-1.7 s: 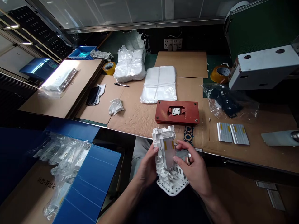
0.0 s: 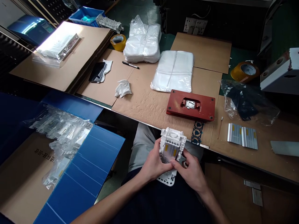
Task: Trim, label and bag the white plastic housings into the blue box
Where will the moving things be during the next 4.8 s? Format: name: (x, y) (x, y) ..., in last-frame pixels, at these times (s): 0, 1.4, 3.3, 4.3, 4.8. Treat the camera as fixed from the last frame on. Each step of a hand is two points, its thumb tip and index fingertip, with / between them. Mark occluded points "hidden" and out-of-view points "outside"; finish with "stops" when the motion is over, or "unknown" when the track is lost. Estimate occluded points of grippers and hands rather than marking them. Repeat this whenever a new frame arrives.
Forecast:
white plastic housing: (170, 156) (167, 155) (163, 144) (159, 143) (159, 144)
utility knife: (185, 164) (179, 163) (273, 146) (188, 159) (188, 159)
silver plate with yellow labels: (170, 152) (167, 152) (163, 141) hidden hidden
black square fan gasket: hidden hidden (260, 119) (162, 146) (163, 146)
left hand: (176, 162)/(167, 140) (171, 161)/(165, 140) (166, 142)/(161, 134) (166, 149)/(162, 141) (166, 148)/(162, 142)
right hand: (172, 160)/(173, 149) (167, 156)/(168, 150) (247, 127)/(255, 123) (170, 150)/(178, 133) (170, 150)/(178, 133)

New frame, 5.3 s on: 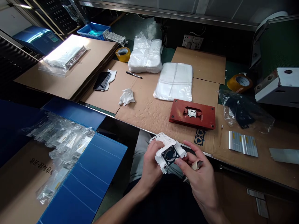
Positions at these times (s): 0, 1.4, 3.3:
white plastic housing: (167, 152) (177, 139) (199, 100)
utility knife: (195, 167) (204, 157) (214, 107)
left hand: (173, 157)/(170, 152) (173, 136)/(169, 129) (146, 137)/(148, 135)
right hand: (177, 159)/(183, 142) (202, 147)/(199, 129) (203, 113)/(198, 93)

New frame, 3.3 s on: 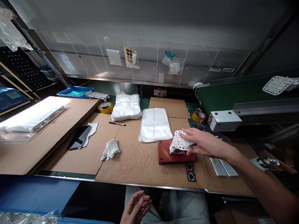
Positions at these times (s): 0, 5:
white plastic housing: (181, 142) outside
utility knife: (192, 146) (165, 198)
left hand: (144, 195)/(144, 191) (141, 211)/(143, 204)
right hand: (187, 152)/(178, 137) (150, 206)/(155, 205)

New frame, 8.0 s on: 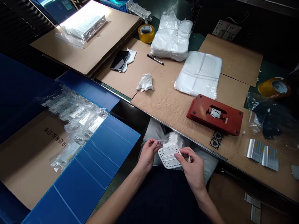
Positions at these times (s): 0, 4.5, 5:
right hand: (176, 153)/(176, 153) outside unknown

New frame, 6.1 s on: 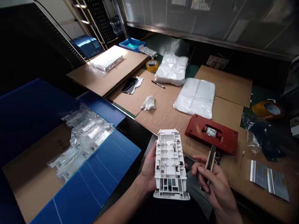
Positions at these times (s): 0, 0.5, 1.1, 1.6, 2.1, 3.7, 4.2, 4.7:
white plastic housing: (171, 165) (178, 184) (173, 161) (177, 162) (176, 160) hidden hidden hidden
utility knife: (210, 163) (212, 171) (217, 163) (211, 163) (208, 164) (193, 187) stops
left hand: (158, 141)/(182, 150) (168, 151)/(195, 168) (170, 169)/(171, 145) (178, 182)/(174, 150) (176, 182)/(172, 149) unknown
right hand: (200, 165)/(194, 160) (200, 172)/(196, 167) (215, 169)/(214, 160) (212, 171)/(210, 162) (209, 172)/(208, 163) (208, 195)/(201, 191) (208, 194)/(200, 188) (208, 192)/(198, 185)

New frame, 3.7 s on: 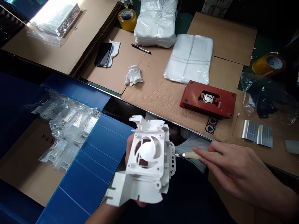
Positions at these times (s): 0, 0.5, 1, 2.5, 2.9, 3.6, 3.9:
white plastic housing: hidden hidden hidden (170, 150) (172, 154) (172, 152) (159, 135)
utility knife: (190, 156) (190, 155) (190, 154) (186, 157) (185, 156) (188, 150) (201, 132)
right hand: (206, 160)/(198, 157) (205, 160)/(197, 155) (206, 158)/(195, 152) (191, 173)/(171, 171) (189, 203)/(170, 180) (189, 176)/(176, 165) (195, 132)/(190, 119)

